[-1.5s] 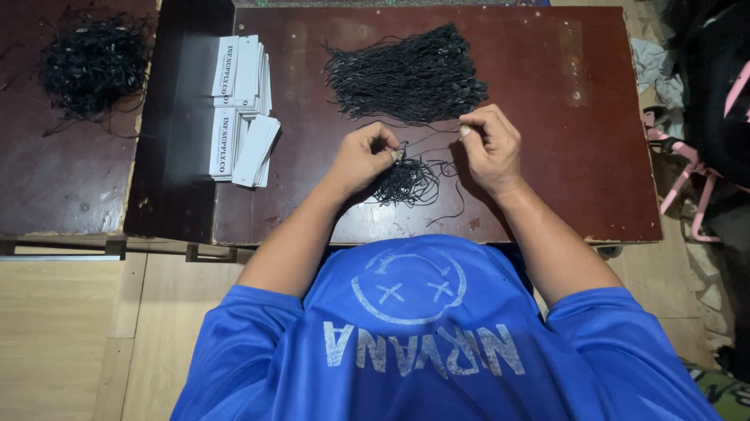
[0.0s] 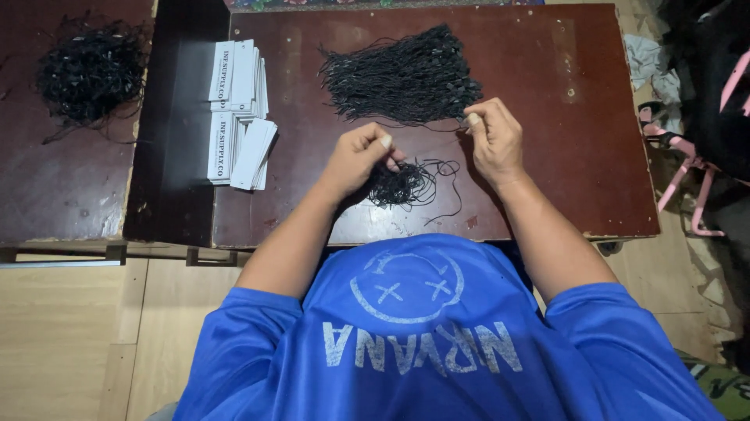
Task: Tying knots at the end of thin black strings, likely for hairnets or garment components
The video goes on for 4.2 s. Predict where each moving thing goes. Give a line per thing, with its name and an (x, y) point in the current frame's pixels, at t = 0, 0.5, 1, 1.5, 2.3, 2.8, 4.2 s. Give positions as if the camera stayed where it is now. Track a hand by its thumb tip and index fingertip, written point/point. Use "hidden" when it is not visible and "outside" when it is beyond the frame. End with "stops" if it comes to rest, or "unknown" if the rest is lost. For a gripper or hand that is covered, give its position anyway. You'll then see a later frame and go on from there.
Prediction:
thin black string: (429, 129) (415, 128) (408, 132) (405, 124) hidden hidden hidden
left hand: (390, 141)/(394, 149) (358, 117)/(362, 122) (358, 126)/(352, 130) (351, 128)/(344, 129) (389, 146)/(385, 131) (400, 157)/(391, 151) (416, 159)/(411, 159)
right hand: (473, 112)/(466, 111) (488, 103)/(479, 108) (454, 133)/(458, 135) (459, 126)/(459, 124) (456, 132)/(446, 129) (422, 158)/(422, 153) (428, 144)/(423, 145)

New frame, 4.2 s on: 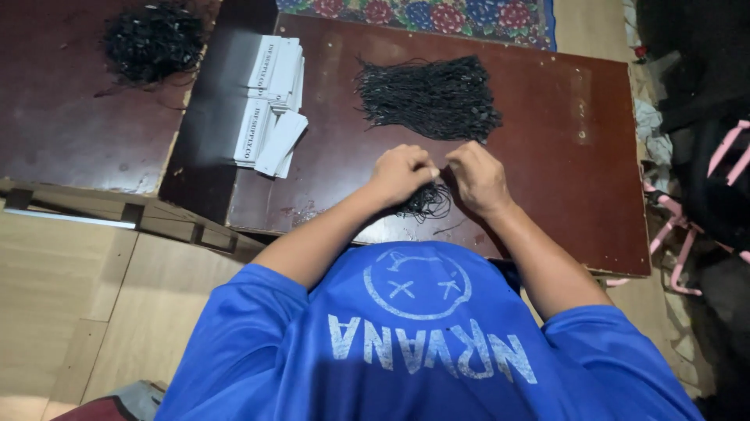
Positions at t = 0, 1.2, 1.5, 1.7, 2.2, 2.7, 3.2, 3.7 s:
thin black string: (442, 172) hidden hidden (454, 170) (454, 162) (453, 154) (430, 146) (433, 137)
left hand: (436, 172)/(431, 172) (448, 193)/(454, 182) (451, 197)/(450, 193) (451, 186)/(450, 185) (454, 194)/(462, 168) (440, 155)/(441, 162) (386, 140)/(375, 137) (372, 124)/(372, 119)
right hand: (451, 159)/(446, 159) (444, 170)/(445, 168) (447, 173)/(448, 169) (475, 150)/(469, 151) (446, 165)/(446, 164) (474, 149)/(476, 149) (479, 147)/(482, 145) (502, 143)/(494, 138)

